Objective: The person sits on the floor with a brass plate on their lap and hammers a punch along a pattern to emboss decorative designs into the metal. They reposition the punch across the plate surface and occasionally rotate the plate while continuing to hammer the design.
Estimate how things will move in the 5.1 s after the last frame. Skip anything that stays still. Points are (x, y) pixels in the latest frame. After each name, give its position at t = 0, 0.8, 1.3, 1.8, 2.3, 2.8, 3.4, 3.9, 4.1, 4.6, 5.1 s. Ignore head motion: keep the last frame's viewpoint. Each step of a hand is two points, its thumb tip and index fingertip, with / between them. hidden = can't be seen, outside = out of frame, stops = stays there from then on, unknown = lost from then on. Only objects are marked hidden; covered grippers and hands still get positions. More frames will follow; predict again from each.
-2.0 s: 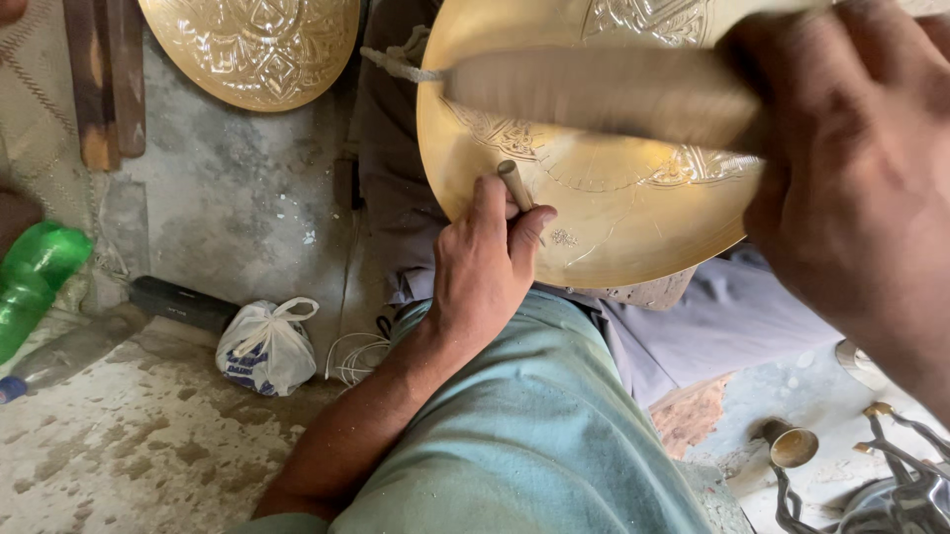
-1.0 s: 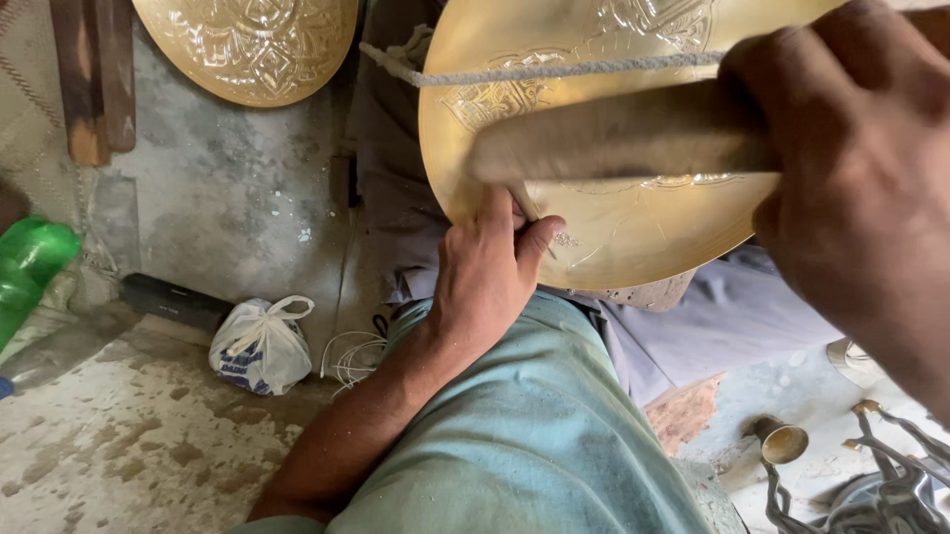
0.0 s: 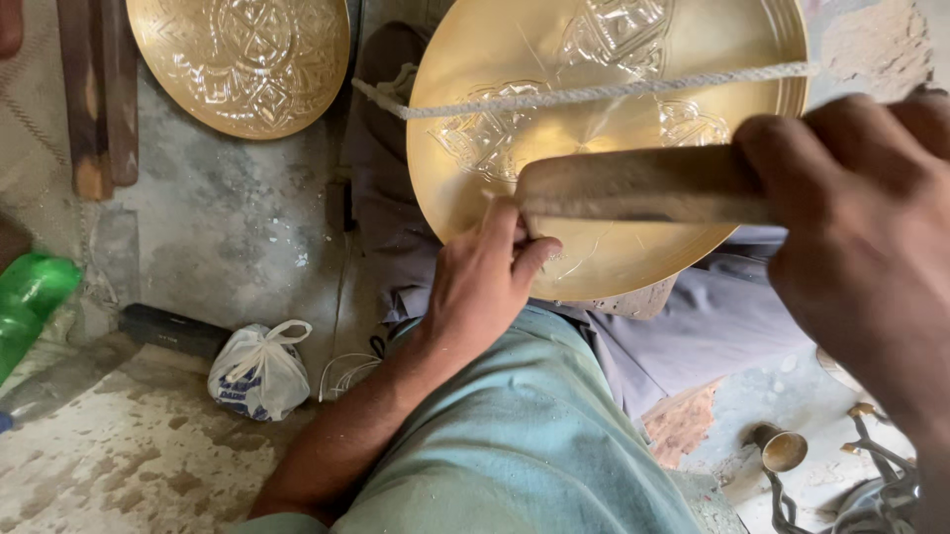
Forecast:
wooden mallet stick: (712, 185) (794, 359) (806, 345) (928, 289) (937, 146) outside (904, 184) (909, 198) outside outside (888, 271)
metal punch: (530, 231) (423, 237) (632, 198) (677, 169) (666, 170) (665, 168) (665, 179) (679, 186) (683, 183) (693, 196) (702, 214)
left hand: (551, 241)/(521, 223) (464, 242)/(427, 221) (652, 220)/(635, 172) (694, 197)/(678, 165) (689, 198)/(669, 166) (687, 197)/(663, 165) (683, 201)/(664, 164) (691, 211)/(677, 177) (692, 217)/(680, 178) (692, 229)/(690, 192) (688, 248)/(705, 207)
right hand: (800, 205)/(770, 153) (742, 355)/(776, 349) (753, 344)/(789, 340) (867, 302)/(927, 288) outside outside outside outside outside outside (911, 298)/(942, 251)

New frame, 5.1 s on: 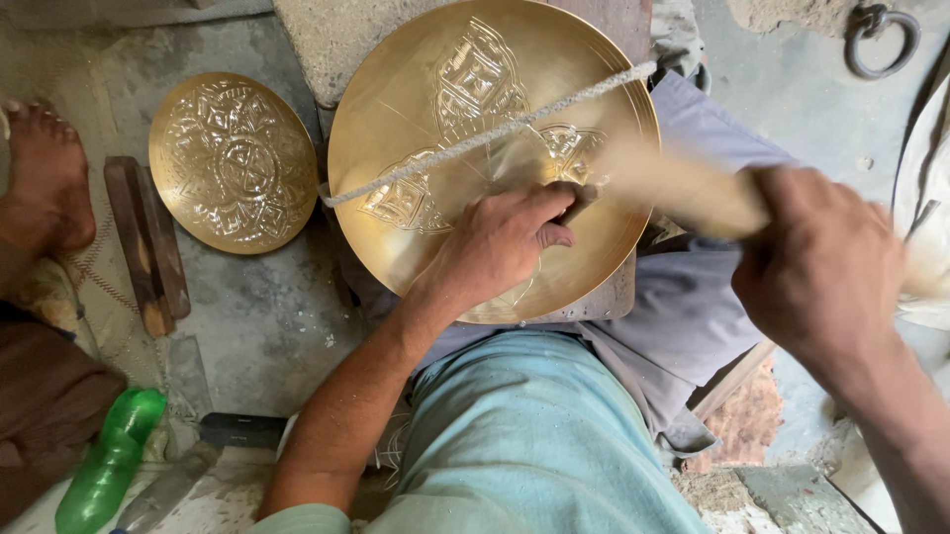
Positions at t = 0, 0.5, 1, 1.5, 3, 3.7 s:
wooden mallet stick: (735, 208) (737, 214) (699, 129) (736, 133) (746, 250) (741, 196)
metal punch: (573, 208) (578, 221) (529, 212) (538, 213) (572, 247) (549, 230)
left hand: (573, 238)/(572, 202) (569, 243)/(577, 209) (547, 234)/(530, 202) (553, 240)/(534, 213) (556, 262)/(577, 239) (555, 260)/(546, 223)
right hand: (765, 225)/(764, 178) (754, 238)/(762, 193) (725, 182)/(714, 133) (728, 203)/(730, 141) (712, 284)/(728, 249) (735, 246)/(734, 191)

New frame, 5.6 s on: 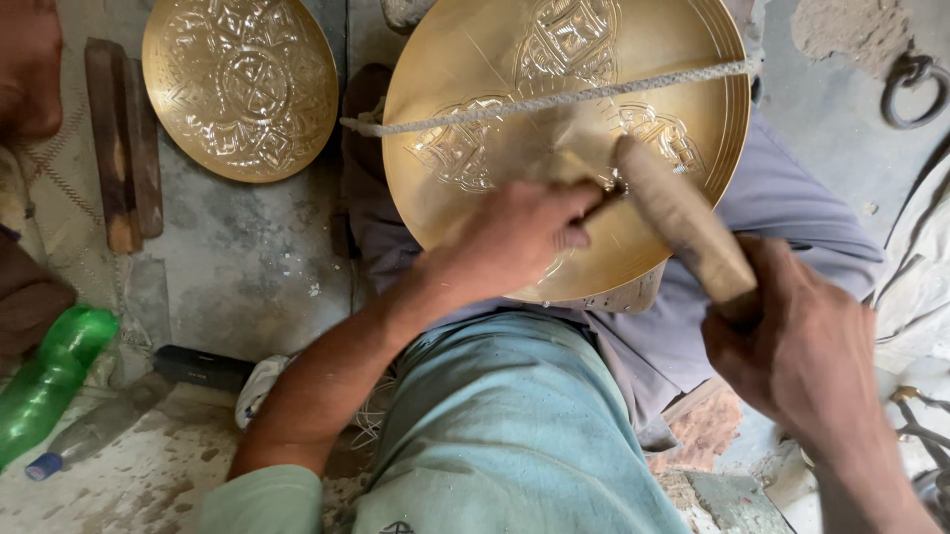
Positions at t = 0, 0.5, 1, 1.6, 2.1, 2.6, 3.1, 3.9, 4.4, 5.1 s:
wooden mallet stick: (710, 252) (730, 150) (747, 187) (805, 326) (800, 339) (801, 326) (821, 303) (710, 174) (749, 131) (694, 148)
metal punch: (597, 205) (614, 54) outside (399, 154) (438, 221) (463, 262) (535, 174) (539, 180) (524, 180) (513, 177)
right hand: (721, 306)/(745, 254) (674, 216)/(708, 171) (679, 237)/(726, 194) (753, 326)/(783, 313) (743, 348)/(765, 333) (749, 338)/(769, 327) (760, 320)/(792, 301) (791, 209)/(808, 124) (773, 195)/(757, 127) (747, 188)/(758, 117)

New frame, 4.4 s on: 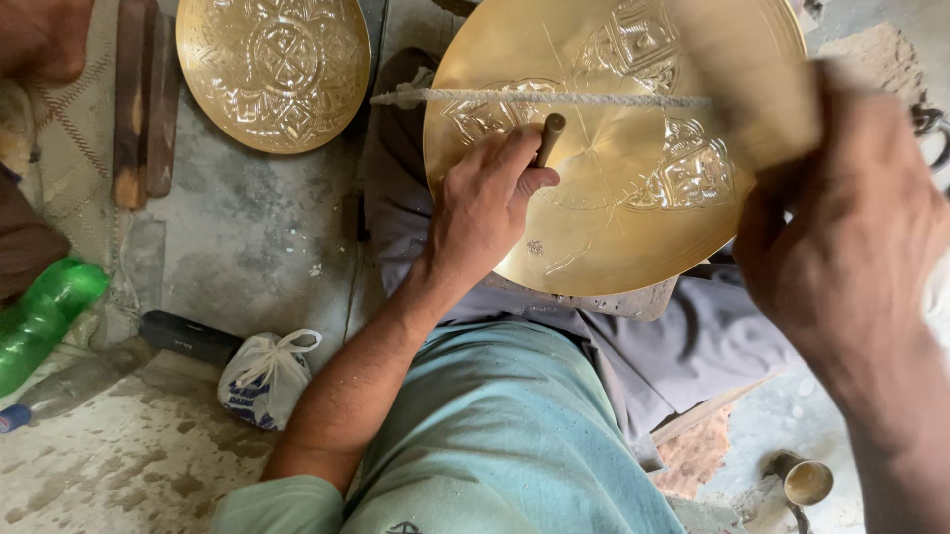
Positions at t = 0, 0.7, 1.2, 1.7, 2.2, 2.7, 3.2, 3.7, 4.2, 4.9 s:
wooden mallet stick: (772, 104) (721, 106) (691, 131) (665, 124) (667, 124) (715, 166) (710, 155) (691, 151) (684, 141) (653, 149)
metal punch: (545, 145) (533, 144) (523, 172) (515, 174) (511, 174) (541, 180) (536, 174) (523, 187) (515, 192) (511, 205)
left hand: (557, 175)/(546, 130) (547, 172)/(531, 138) (544, 180)/(515, 155) (539, 183)/(507, 171) (538, 186)/(505, 180) (555, 199)/(537, 171) (549, 201)/(528, 174) (544, 207)/(517, 187) (539, 208)/(508, 199) (536, 214)/(505, 218)
right hand: (789, 171)/(781, 97) (768, 151)/(789, 71) (767, 164)/(746, 71) (741, 144)/(717, 63) (742, 119)/(733, 43) (785, 186)/(788, 105) (785, 182)/(786, 115) (760, 175)/(753, 98) (751, 163)/(730, 91) (708, 145)/(709, 102)

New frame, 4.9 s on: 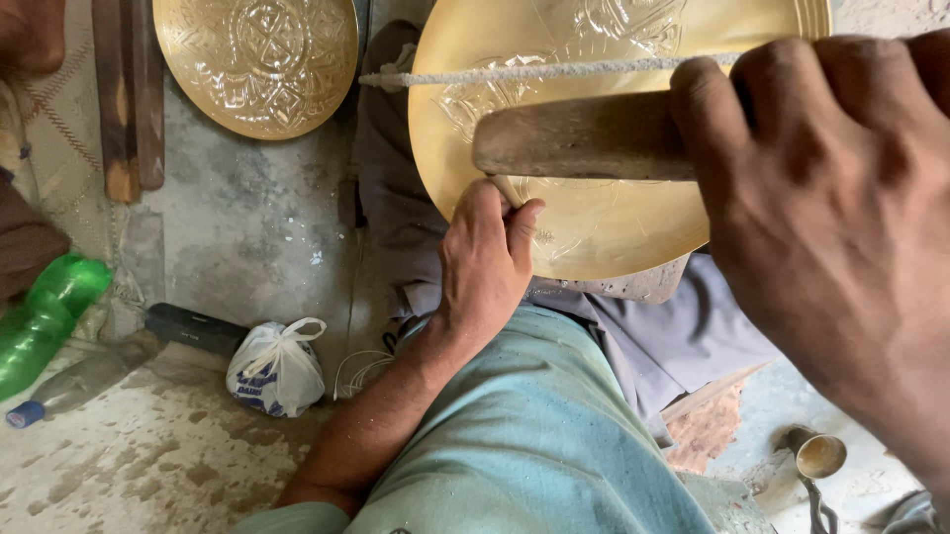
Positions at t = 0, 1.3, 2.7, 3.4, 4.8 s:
wooden mallet stick: (661, 136) (650, 91) (739, 155) (817, 308) (649, 76)
metal punch: (511, 196) (514, 193) (536, 201) (513, 175) (536, 162)
left hand: (538, 204)/(505, 209) (544, 212)/(509, 209) (551, 218)/(526, 196) (546, 179)/(523, 162) (574, 174)/(546, 169)
right hand: (721, 131)/(722, 83) (751, 133)/(752, 78) (830, 215)/(818, 159) (754, 308)/(786, 303) (758, 125)/(746, 61)

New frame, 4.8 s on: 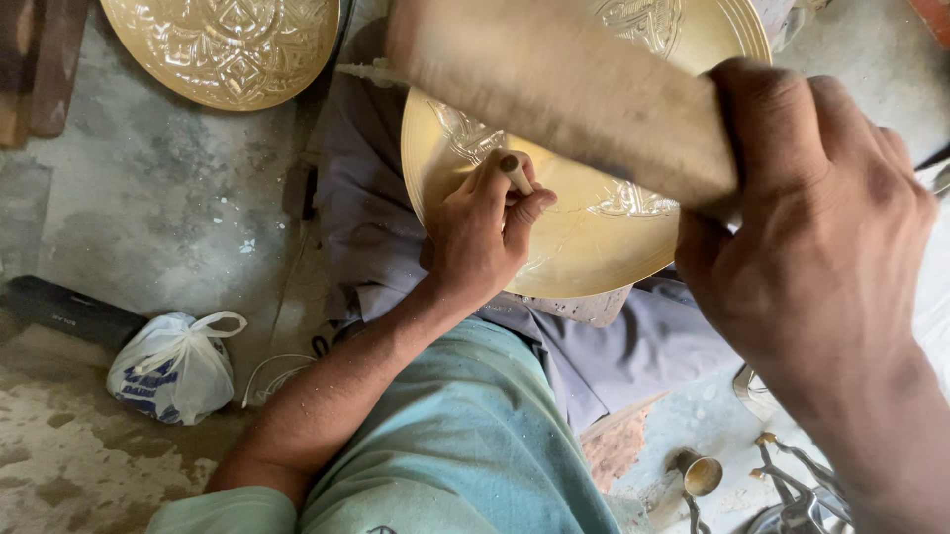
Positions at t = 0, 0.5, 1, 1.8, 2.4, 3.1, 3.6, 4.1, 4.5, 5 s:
wooden mallet stick: (646, 122) (635, 136) (623, 143) (612, 143) (645, 169) (574, 156) (720, 199) (725, 352) (692, 318) (732, 310)
metal punch: (520, 179) (526, 186) (529, 190) (528, 193) (528, 198) (512, 174) (499, 153) (608, 194) (621, 223) (624, 213)
left hand: (552, 196)/(527, 187) (554, 197)/(530, 187) (556, 199)/(530, 199) (555, 205)/(531, 197) (557, 213)/(531, 205) (542, 215)/(524, 202) (535, 184)/(514, 158) (587, 210)/(626, 177) (582, 208)/(638, 214) (595, 222)/(644, 208)
right hand: (725, 177)/(725, 125) (727, 165)/(724, 117) (720, 169)/(714, 133) (716, 174)/(704, 141) (716, 179)/(714, 165) (681, 165)/(696, 143) (725, 241)/(768, 211) (654, 360)/(674, 364) (673, 355)/(723, 344) (687, 340)/(742, 322)

